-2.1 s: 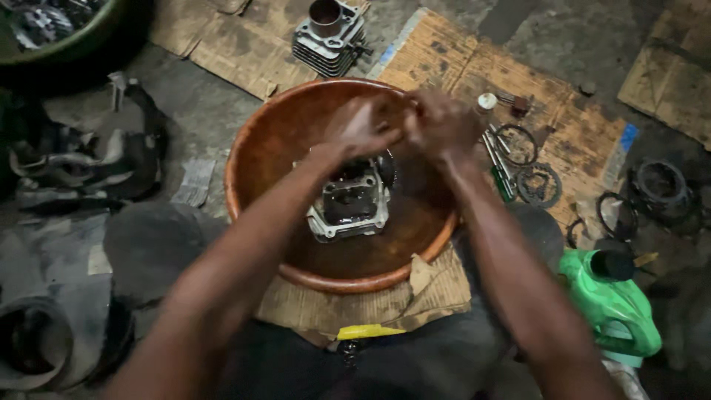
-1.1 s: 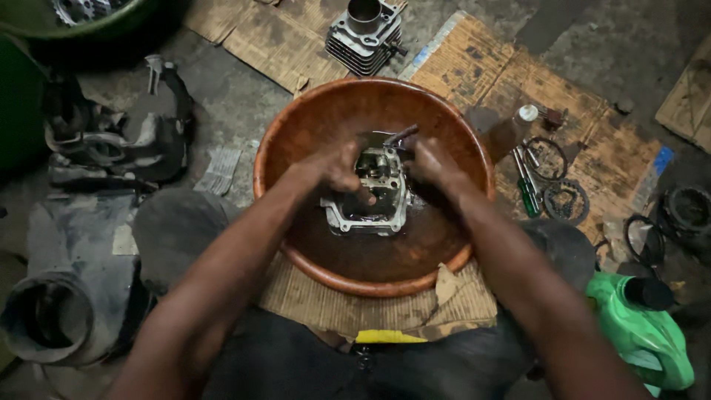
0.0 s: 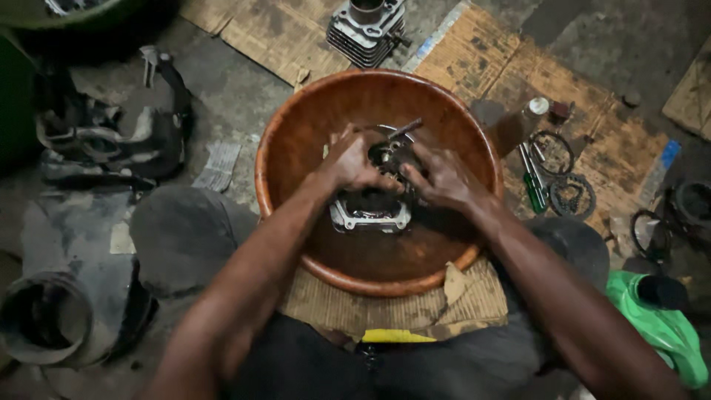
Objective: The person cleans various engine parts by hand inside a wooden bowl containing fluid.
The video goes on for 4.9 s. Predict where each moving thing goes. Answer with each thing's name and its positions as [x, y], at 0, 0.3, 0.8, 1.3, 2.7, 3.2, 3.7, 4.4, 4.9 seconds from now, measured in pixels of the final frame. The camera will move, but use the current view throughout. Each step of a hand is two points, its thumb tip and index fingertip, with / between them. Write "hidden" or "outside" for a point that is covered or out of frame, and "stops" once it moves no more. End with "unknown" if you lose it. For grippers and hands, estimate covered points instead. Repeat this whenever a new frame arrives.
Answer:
small dark scrubbing pad: [407, 164] [408, 150] [398, 134] [402, 135] [367, 166] [365, 175] [372, 180] [376, 121] [367, 144]
left hand: [398, 192]/[385, 140] [397, 189]/[384, 140] [398, 187]/[369, 118] [400, 188]/[367, 116] [361, 202]/[359, 156] [360, 200]/[359, 157] [358, 200]/[354, 152] [360, 197]/[348, 152] [359, 195]/[349, 158]
right hand: [409, 164]/[408, 150] [407, 153]/[409, 133] [401, 140]/[402, 118] [407, 142]/[400, 128] [369, 163]/[372, 156] [369, 182]/[372, 174] [379, 180]/[378, 171] [378, 133]/[384, 128] [374, 150]/[375, 142]

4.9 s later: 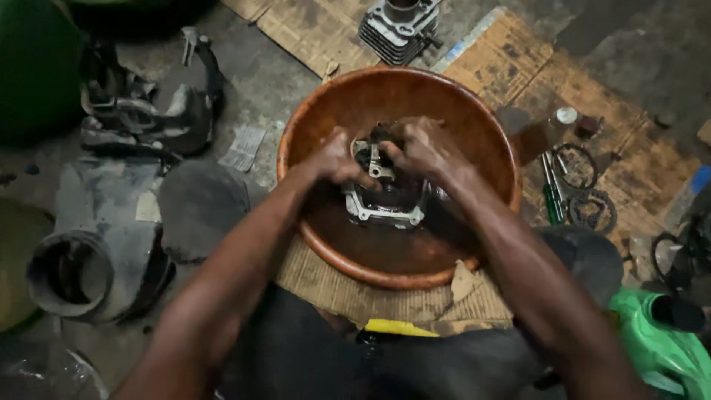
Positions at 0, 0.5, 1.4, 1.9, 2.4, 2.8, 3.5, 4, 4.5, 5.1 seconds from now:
small dark scrubbing pad: [384, 138] [398, 141] [400, 170] [407, 140] [418, 159] [392, 133] [414, 113] [418, 126] [424, 124] [424, 153]
left hand: [371, 188]/[365, 151] [371, 190]/[365, 142] [369, 188]/[372, 141] [368, 182]/[372, 147] [372, 186]/[376, 140] [375, 187]/[375, 141] [372, 188]/[374, 142] [371, 192]/[373, 146] [370, 187]/[369, 139] [376, 188]/[368, 129]
right hand: [391, 144]/[392, 137] [398, 153]/[402, 141] [412, 182]/[415, 170] [410, 155]/[412, 142] [412, 164]/[415, 154] [391, 142]/[393, 134] [415, 126]/[417, 120] [432, 126]/[429, 104] [441, 107]/[443, 92] [416, 153]/[417, 136]

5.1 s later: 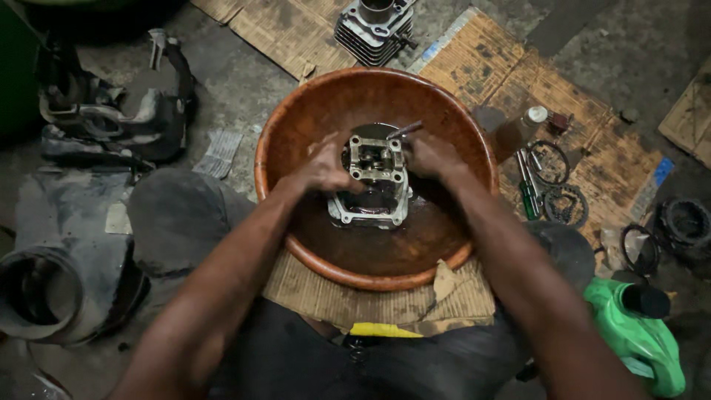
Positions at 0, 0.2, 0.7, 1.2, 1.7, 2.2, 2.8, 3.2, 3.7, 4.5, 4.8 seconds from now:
finned metal cylinder head: [371, 181] [371, 179] [364, 175] [378, 176] [378, 192] [376, 190] [377, 201] [377, 195] [363, 201] [374, 192] [380, 194]
small dark scrubbing pad: [409, 153] [423, 136] [397, 152] [410, 127] [398, 144] [391, 155] [369, 174] [398, 133] [399, 158] [402, 169] [411, 166]
left hand: [363, 189]/[353, 130] [359, 178]/[349, 154] [361, 142]/[371, 150] [371, 150]/[381, 155] [372, 147]/[383, 157] [364, 142]/[374, 156] [367, 151]/[378, 159] [365, 148]/[375, 157] [375, 151]/[370, 147] [376, 147]/[374, 151] [376, 145]/[374, 144]
right hand: [401, 153]/[402, 136] [432, 152]/[426, 135] [400, 152]/[403, 129] [403, 147]/[406, 133] [393, 155]/[398, 140] [382, 159]/[381, 145] [386, 164]/[369, 166] [401, 141]/[392, 133] [396, 157]/[403, 151] [398, 176]/[399, 164] [402, 176]/[427, 170]

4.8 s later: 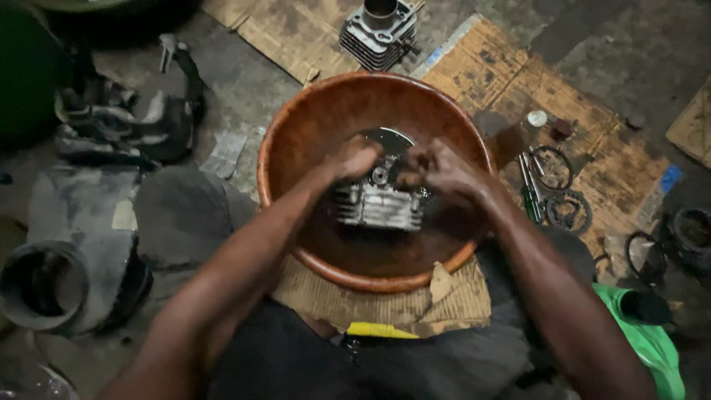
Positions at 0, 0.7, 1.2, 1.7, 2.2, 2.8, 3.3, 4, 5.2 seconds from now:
finned metal cylinder head: [379, 197] [375, 181] [376, 185] [376, 155] [370, 165] [374, 164] [377, 168] [370, 162] [373, 162]
small dark scrubbing pad: [409, 169] [421, 130] [411, 151] [397, 135] [378, 113] [404, 117] [405, 135] [398, 141] [412, 133]
left hand: [375, 148]/[374, 147] [389, 147]/[398, 146] [381, 190]/[386, 158] [349, 175]/[354, 122] [369, 180]/[360, 131] [352, 181]/[361, 124] [342, 183]/[363, 129] stops
right hand: [400, 179]/[425, 173] [419, 134]/[428, 120] [412, 151]/[410, 143] [411, 157]/[414, 151] [375, 125]/[377, 113] [397, 127]/[397, 108] [404, 138]/[396, 131] [413, 140]/[406, 121] [413, 166]/[406, 142]

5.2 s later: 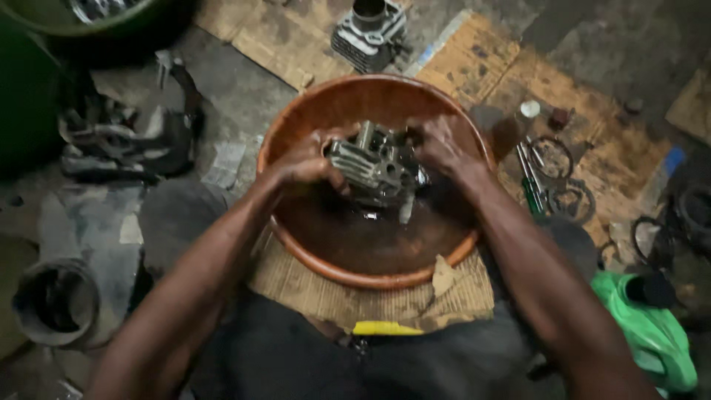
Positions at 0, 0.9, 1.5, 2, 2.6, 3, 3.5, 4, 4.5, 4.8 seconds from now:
finned metal cylinder head: [372, 168] [362, 176] [391, 166] [373, 163] [369, 171] [370, 165] stops
small dark scrubbing pad: [412, 136] hidden hidden [419, 128] [387, 129] [394, 133] [418, 151] [418, 134] [390, 123] [395, 143]
left hand: [340, 189]/[359, 135] [388, 182]/[393, 153] [384, 167]/[388, 146] [347, 181]/[362, 133] [337, 177]/[362, 137] [331, 174]/[360, 138] [344, 177]/[356, 130] [343, 184]/[358, 133] [370, 178]/[360, 117] [365, 170]/[364, 115]
right hand: [416, 168]/[407, 144] [409, 159]/[416, 154] [416, 153]/[422, 143] [421, 130]/[418, 126] [397, 134]/[396, 130] [400, 140]/[396, 138] [415, 129]/[403, 135] [418, 137]/[422, 124] [395, 132]/[391, 121] [399, 134]/[394, 131]

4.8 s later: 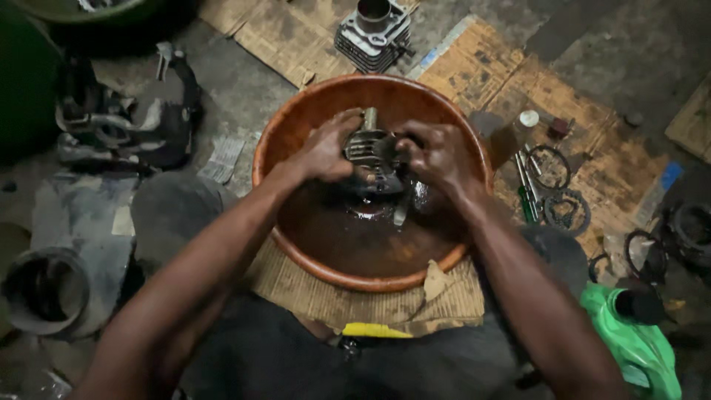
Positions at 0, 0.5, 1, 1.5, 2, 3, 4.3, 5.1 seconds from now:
small dark scrubbing pad: [394, 146] [421, 141] [404, 155] [427, 142] [424, 130] [415, 157] [370, 140] [405, 129]
left hand: [363, 171]/[364, 115] [360, 177]/[355, 127] [359, 161]/[363, 126] [370, 162]/[386, 113] [361, 164]/[365, 136] [323, 184]/[350, 127] [337, 177]/[344, 137] [342, 185]/[360, 129]
right hand: [398, 136]/[393, 133] [425, 142]/[422, 134] [397, 151]/[414, 152] [418, 146]/[431, 145] [422, 135]/[438, 139] [405, 146]/[416, 137] [361, 150]/[372, 142] [395, 131]/[407, 136]

